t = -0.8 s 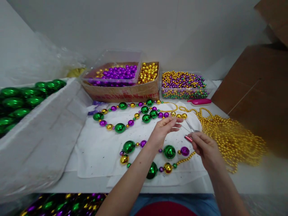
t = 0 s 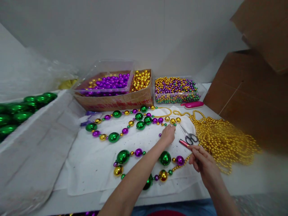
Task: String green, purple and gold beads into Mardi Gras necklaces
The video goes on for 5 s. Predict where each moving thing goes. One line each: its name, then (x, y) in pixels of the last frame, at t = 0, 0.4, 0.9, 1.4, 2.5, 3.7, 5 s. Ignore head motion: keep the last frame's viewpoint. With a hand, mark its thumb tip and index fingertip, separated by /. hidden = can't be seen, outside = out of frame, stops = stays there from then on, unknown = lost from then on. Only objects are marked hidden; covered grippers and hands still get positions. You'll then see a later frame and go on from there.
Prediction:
long beading needle: (185, 144) (182, 145) (176, 143) (177, 146) (179, 143) (173, 143) (167, 130)
small green bead: hidden (167, 129) (163, 129) (168, 132) (185, 151) (179, 151) hidden
medium gold bead: (167, 119) (167, 119) (167, 119) (167, 119) (162, 123) (165, 129) (173, 147)
left hand: (174, 133)/(178, 131) (166, 129)/(168, 126) (162, 130)/(163, 127) (168, 133)/(167, 127) (161, 122)/(163, 119) (164, 130)/(163, 121) (161, 116)/(165, 116)
right hand: (193, 148)/(188, 147) (190, 150)/(185, 149) (189, 157)/(184, 155) (187, 156)/(183, 156) (188, 154)/(184, 157) (181, 157)/(179, 158) (172, 142)/(173, 144)

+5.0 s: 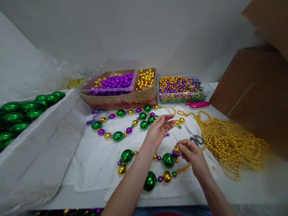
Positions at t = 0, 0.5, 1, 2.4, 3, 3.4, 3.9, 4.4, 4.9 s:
partly strung bead necklace: (168, 160) (168, 160) (168, 160) (168, 160) (168, 160) (167, 161) (166, 163) (164, 156) (158, 156)
long beading needle: (171, 131) (187, 142) (188, 141) (176, 151) (177, 148) (176, 124) (187, 136) (204, 142) hidden
small green bead: hidden hidden hidden hidden hidden hidden hidden (177, 153) (169, 161)
medium gold bead: (177, 149) (195, 163) (195, 162) (191, 175) (187, 171) (173, 150) (181, 156) (184, 151) (176, 161)
small purple bead: hidden hidden hidden (159, 133) (167, 137) (175, 145) (186, 146) (196, 147) (184, 167)
left hand: (165, 117)/(170, 117) (169, 127)/(173, 124) (167, 126)/(172, 122) (158, 133)/(160, 132) (167, 134)/(166, 135) (179, 128)/(178, 131) (184, 156)/(180, 135) (171, 163)/(169, 155) (162, 160)/(162, 155)
right hand: (177, 144)/(177, 146) (199, 153)/(195, 152) (198, 154)/(194, 153) (189, 166)/(186, 166) (185, 158)/(182, 159) (188, 139)/(183, 132) (195, 138)/(193, 141) (218, 136)/(218, 137) (234, 137)/(239, 141)

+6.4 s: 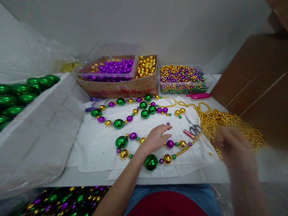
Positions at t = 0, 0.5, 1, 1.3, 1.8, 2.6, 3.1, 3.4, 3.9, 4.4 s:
partly strung bead necklace: (158, 144) (153, 143) (153, 147) stops
long beading needle: hidden hidden hidden (198, 127) (181, 128) (168, 140) (169, 140) (170, 141) (187, 127) (188, 124)
large green bead: (145, 114) (145, 114) (145, 114) (146, 112) (147, 118) (150, 124) (158, 128) (158, 128) (181, 121) (184, 120)
left hand: (172, 135)/(174, 129) (189, 146)/(188, 146) (171, 125)/(172, 122) (149, 110)/(144, 110) (144, 115)/(146, 117) (144, 120)/(151, 120) (153, 127)/(157, 120) (153, 129)/(157, 120) (177, 116)/(184, 112) (176, 105)/(186, 107)

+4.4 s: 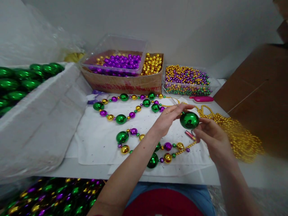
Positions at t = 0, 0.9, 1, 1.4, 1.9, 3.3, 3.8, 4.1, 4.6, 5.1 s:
long beading needle: (193, 125) (195, 120) (201, 121) (202, 124) (199, 130) (201, 129) (191, 130) (189, 132) (187, 134) (186, 131)
large green bead: (189, 120) (189, 138) stops
small gold bead: hidden hidden hidden hidden hidden hidden (170, 113) (170, 116) (169, 118) (188, 130)
left hand: (185, 104)/(194, 107) (184, 118)/(188, 117) (176, 119)/(178, 117) (177, 115)/(180, 116) (168, 107)/(170, 107) (164, 113)/(168, 112) (168, 114)/(172, 113) (168, 117)/(170, 114) (167, 119)/(167, 117) (178, 123)/(178, 119)
right hand: (195, 129)/(197, 120) (205, 123)/(201, 125) (211, 125)/(206, 124) (211, 131)/(207, 130) (209, 139)/(205, 137) (213, 139)/(210, 136) (202, 142)/(199, 140) (203, 145)/(198, 144) (203, 147)/(198, 146) (192, 142)/(190, 140)

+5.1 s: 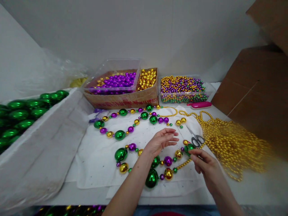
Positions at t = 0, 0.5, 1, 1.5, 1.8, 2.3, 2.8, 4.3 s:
long beading needle: (184, 143) (189, 139) (190, 139) (190, 140) (193, 140) (190, 141) (184, 142) (173, 150)
small gold bead: (185, 142) (195, 150) (197, 150) (197, 151) (200, 151) (196, 151) (191, 154) (184, 165)
medium purple bead: (161, 121) (161, 121) (161, 121) (161, 121) (161, 121) (162, 123) (165, 127) (160, 132)
left hand: (174, 136)/(175, 132) (175, 124)/(176, 121) (171, 124)/(173, 123) (171, 125)/(174, 122) (171, 126)/(173, 123) (169, 123)/(170, 120) (163, 127)/(167, 128) (157, 133)/(157, 129)
right hand: (191, 155)/(189, 153) (197, 156)/(197, 156) (199, 156)/(199, 156) (199, 157)/(199, 157) (202, 158)/(200, 158) (200, 158)/(198, 159) (195, 160)/(193, 160) (188, 171)/(188, 172)

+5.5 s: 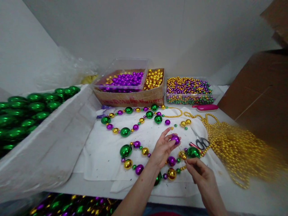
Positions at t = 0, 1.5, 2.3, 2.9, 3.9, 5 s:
long beading needle: (181, 152) (185, 144) (182, 144) (189, 140) (200, 144) (177, 146)
small gold bead: hidden (194, 161) (193, 163) (196, 160) (207, 161) (191, 171)
medium purple bead: (175, 140) (190, 153) (188, 156) (194, 152) (204, 153) (186, 161)
small green bead: (176, 125) (174, 127) (175, 131) (189, 142) (200, 143) (180, 152)
medium gold bead: (183, 124) (183, 124) (183, 124) (184, 123) (194, 138) (170, 132)
left hand: (175, 141)/(171, 128) (174, 126)/(177, 126) (176, 129)/(179, 131) (185, 118)/(183, 119) (198, 142)/(197, 138) (167, 129)/(169, 128)
right hand: (186, 163)/(185, 164) (196, 166)/(196, 170) (195, 167)/(194, 172) (198, 164)/(197, 168) (208, 167)/(207, 170) (194, 176)/(194, 181)

